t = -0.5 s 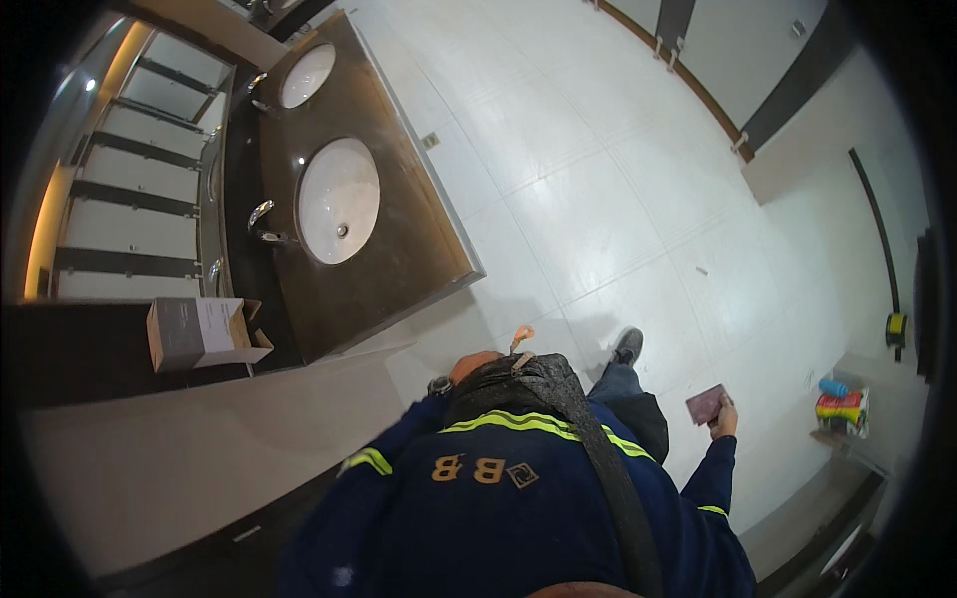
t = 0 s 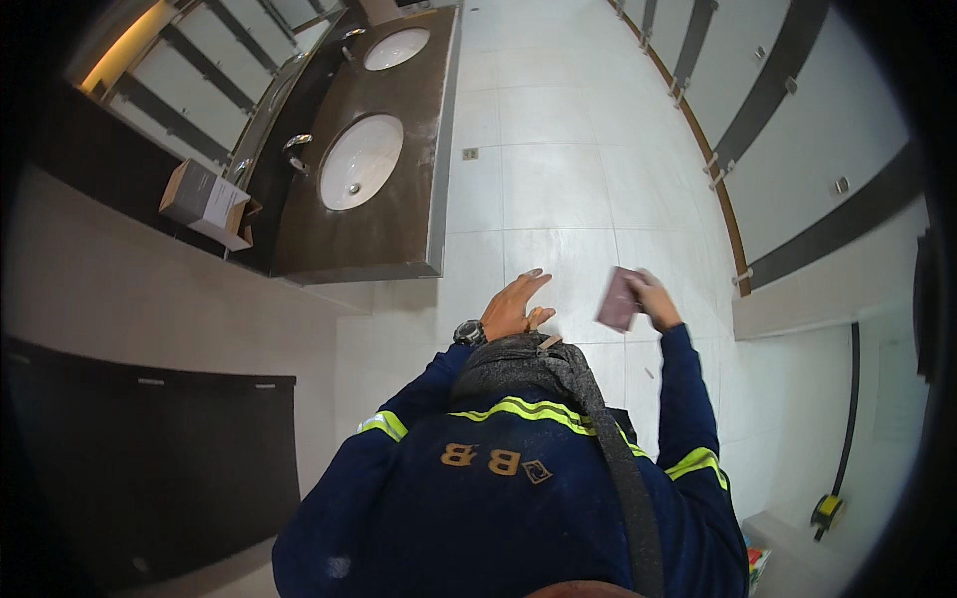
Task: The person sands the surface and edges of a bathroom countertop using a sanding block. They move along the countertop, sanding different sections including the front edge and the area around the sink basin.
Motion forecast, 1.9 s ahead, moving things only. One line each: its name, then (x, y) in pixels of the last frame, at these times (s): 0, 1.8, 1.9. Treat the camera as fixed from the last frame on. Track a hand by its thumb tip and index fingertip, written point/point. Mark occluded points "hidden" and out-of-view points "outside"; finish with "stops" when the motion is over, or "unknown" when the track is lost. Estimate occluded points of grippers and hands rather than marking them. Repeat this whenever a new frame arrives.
maroon sanding block: (619, 299) (469, 232) (464, 226)
left hand: (548, 309)/(544, 275) (449, 244)/(446, 236) (444, 239)/(441, 228)
right hand: (631, 280)/(627, 279) (512, 79)/(502, 83) (511, 75)/(502, 80)

